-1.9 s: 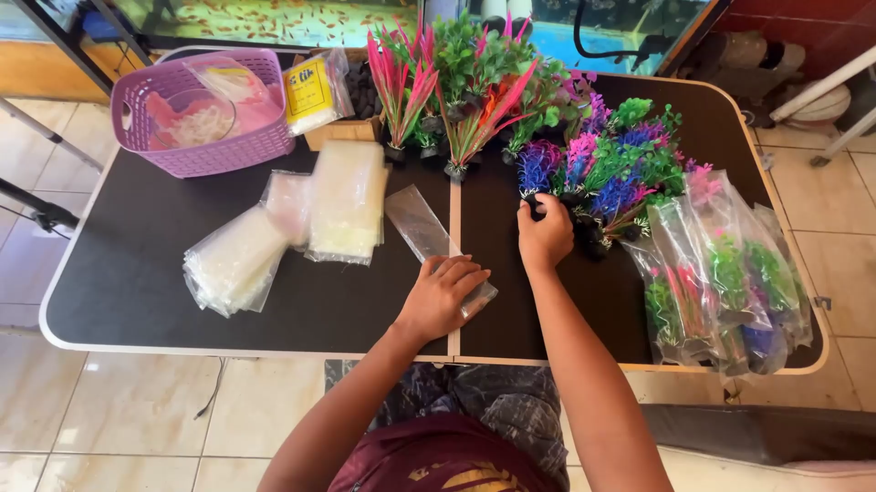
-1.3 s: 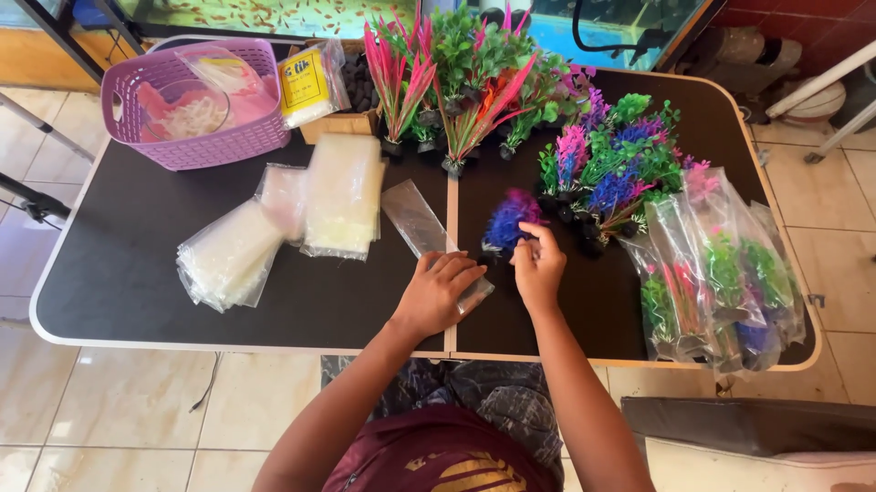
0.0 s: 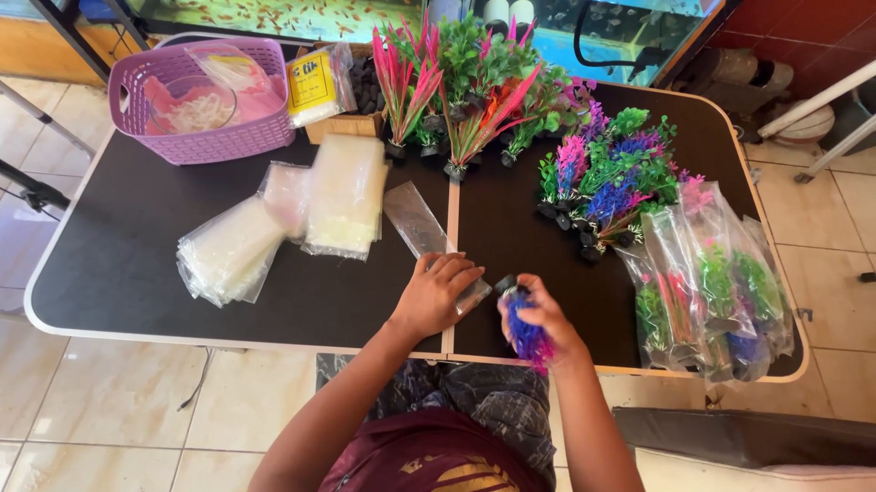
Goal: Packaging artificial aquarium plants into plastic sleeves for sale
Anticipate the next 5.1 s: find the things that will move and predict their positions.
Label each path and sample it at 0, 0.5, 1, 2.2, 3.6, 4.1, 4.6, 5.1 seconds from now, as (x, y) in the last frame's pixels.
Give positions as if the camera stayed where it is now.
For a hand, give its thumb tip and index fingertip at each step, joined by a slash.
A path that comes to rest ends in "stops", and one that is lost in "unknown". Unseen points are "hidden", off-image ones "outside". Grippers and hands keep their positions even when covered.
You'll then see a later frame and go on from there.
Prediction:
blue and magenta artificial plant: (524, 325) (511, 341) (509, 341) (501, 343) (483, 327) stops
left hand: (480, 298)/(480, 271) (476, 298)/(481, 272) (471, 299)/(479, 274) (470, 293)/(483, 287) (446, 311)/(434, 277) (456, 280)/(439, 263) (468, 289)/(444, 267) (469, 290)/(447, 268)
right hand: (520, 312)/(516, 279) (506, 324)/(492, 294) (503, 318)/(488, 291) (497, 321)/(488, 293) (489, 332)/(486, 287) (481, 336)/(486, 305) (476, 333)/(485, 301) (478, 327)/(487, 301)

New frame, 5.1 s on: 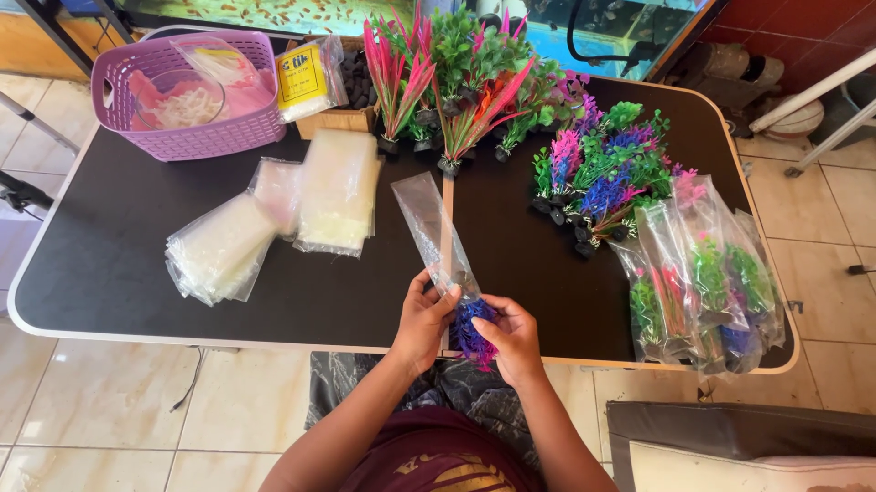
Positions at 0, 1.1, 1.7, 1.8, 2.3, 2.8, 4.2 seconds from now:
left hand: (462, 287)/(440, 264) (475, 295)/(466, 293) (446, 288)/(443, 280) (453, 292)/(449, 283) (462, 302)/(457, 284) (463, 302)/(444, 282) (461, 313)/(453, 298)
right hand: (472, 324)/(480, 297) (476, 318)/(493, 306) (486, 310)/(503, 291) (484, 310)/(504, 279) (477, 313)/(490, 285) (482, 312)/(491, 287) (487, 312)/(496, 298)

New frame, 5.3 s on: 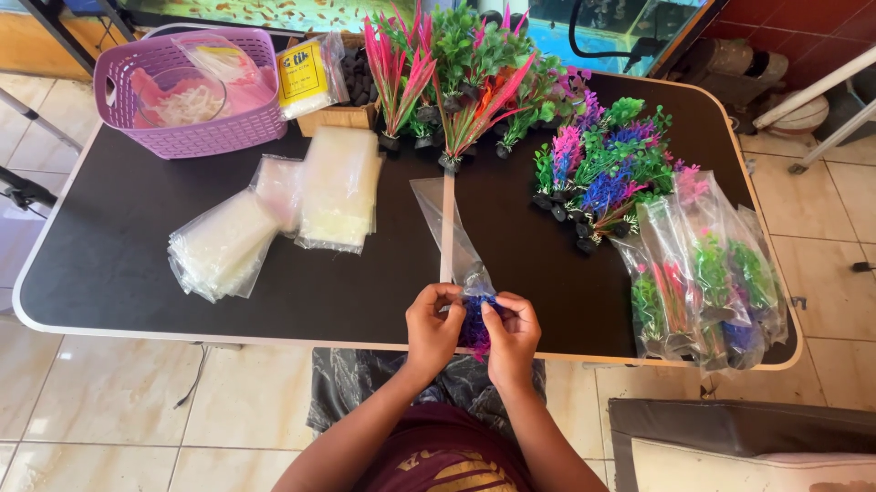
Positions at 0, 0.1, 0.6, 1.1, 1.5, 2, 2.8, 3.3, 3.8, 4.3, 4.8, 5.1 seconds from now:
clear plastic sleeve: (453, 238) (450, 236) (479, 239) (471, 231) (474, 233) (479, 234) (449, 235) (440, 231) (436, 232) (441, 234) (425, 231) (426, 231)
left hand: (455, 302)/(458, 291) (454, 301)/(459, 291) (456, 299)/(466, 291) (461, 294)/(462, 284) (459, 290)/(459, 291) (461, 296)/(462, 294) (451, 280)/(436, 271) (474, 300)/(451, 266) (472, 300)/(453, 265) (472, 302)/(454, 264) (456, 287)/(443, 263) (461, 289)/(447, 264)
right hand: (482, 306)/(494, 302) (481, 307)/(494, 302) (480, 309)/(500, 296) (479, 304)/(490, 298) (477, 305)/(493, 291) (489, 302)/(498, 304) (473, 310)/(484, 311) (474, 314)/(486, 316) (472, 313)/(490, 308) (468, 314)/(487, 295) (449, 332)/(472, 289) (457, 322)/(472, 296)

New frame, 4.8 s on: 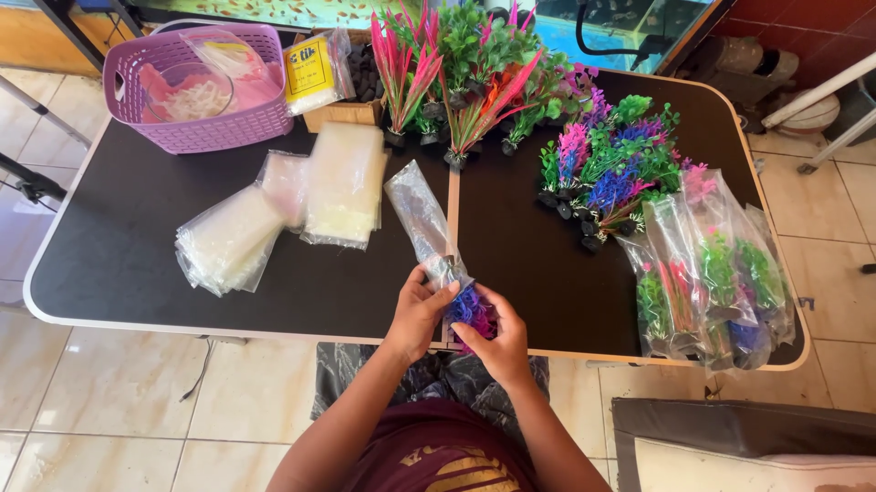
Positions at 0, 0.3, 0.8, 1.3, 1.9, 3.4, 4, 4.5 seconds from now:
blue and magenta artificial plant: (467, 307) (472, 309) (474, 309) (476, 308) (476, 310) (480, 312) (490, 307) (488, 307)
clear plastic sleeve: (428, 228) (429, 228) (436, 227) (436, 225) (434, 230) (440, 228) (460, 224) (449, 235)
left hand: (459, 284)/(447, 260) (464, 286)/(450, 261) (472, 292)/(456, 265) (472, 296)/(456, 267) (472, 294)/(455, 262) (458, 287)/(453, 262) (476, 298)/(473, 293) (475, 298)/(471, 301)
right hand: (452, 329)/(475, 287) (460, 319)/(476, 293) (461, 317)/(473, 300) (460, 319)/(486, 279) (460, 324)/(485, 298) (467, 314)/(483, 299) (479, 307)/(502, 294) (475, 311)/(496, 285)

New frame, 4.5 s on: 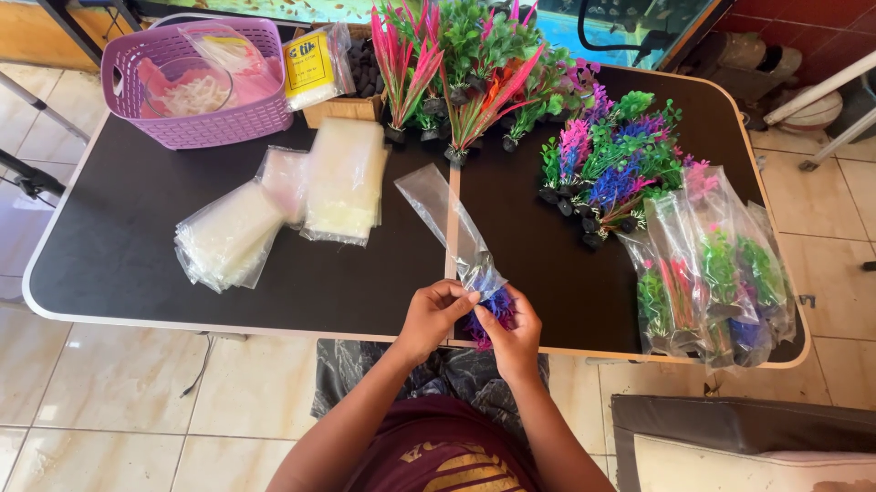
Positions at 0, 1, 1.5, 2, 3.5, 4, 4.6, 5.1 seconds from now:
blue and magenta artificial plant: (489, 305) (475, 309) (471, 309) (460, 310) (462, 300) (471, 293) (478, 290) (481, 290)
clear plastic sleeve: (450, 232) (441, 230) (442, 231) (443, 224) (458, 226) (436, 225) (463, 222) (467, 224)
left hand: (476, 296)/(472, 298) (475, 296)/(458, 257) (469, 289)/(459, 257) (472, 296)/(455, 256) (458, 289)/(438, 250) (467, 289)/(448, 254) (468, 287)/(461, 274) (459, 286)/(461, 285)
right hand: (476, 308)/(497, 283) (460, 318)/(472, 301) (456, 318)/(466, 296) (442, 320)/(448, 292) (443, 322)/(481, 278) (468, 312)/(489, 272) (470, 308)/(490, 269) (475, 303)/(500, 267)

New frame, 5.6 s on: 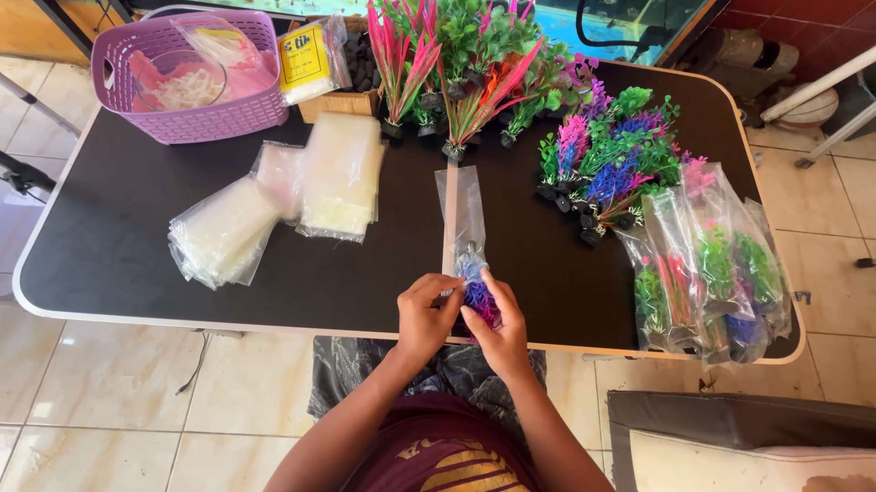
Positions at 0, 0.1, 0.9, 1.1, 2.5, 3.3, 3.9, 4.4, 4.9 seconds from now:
left hand: (461, 287)/(463, 278) (463, 288)/(463, 280) (461, 286)/(466, 278) (460, 284)/(464, 278) (458, 288)/(458, 275) (465, 293)/(465, 285) (462, 284)/(461, 280) (460, 290)/(463, 292) (448, 269)/(444, 246)
right hand: (462, 310)/(483, 269) (464, 307)/(484, 270) (460, 304)/(490, 274) (465, 301)/(491, 276) (484, 292)/(496, 278) (477, 293)/(496, 288) (468, 298)/(481, 289) (471, 300)/(477, 290) (473, 304)/(488, 286)

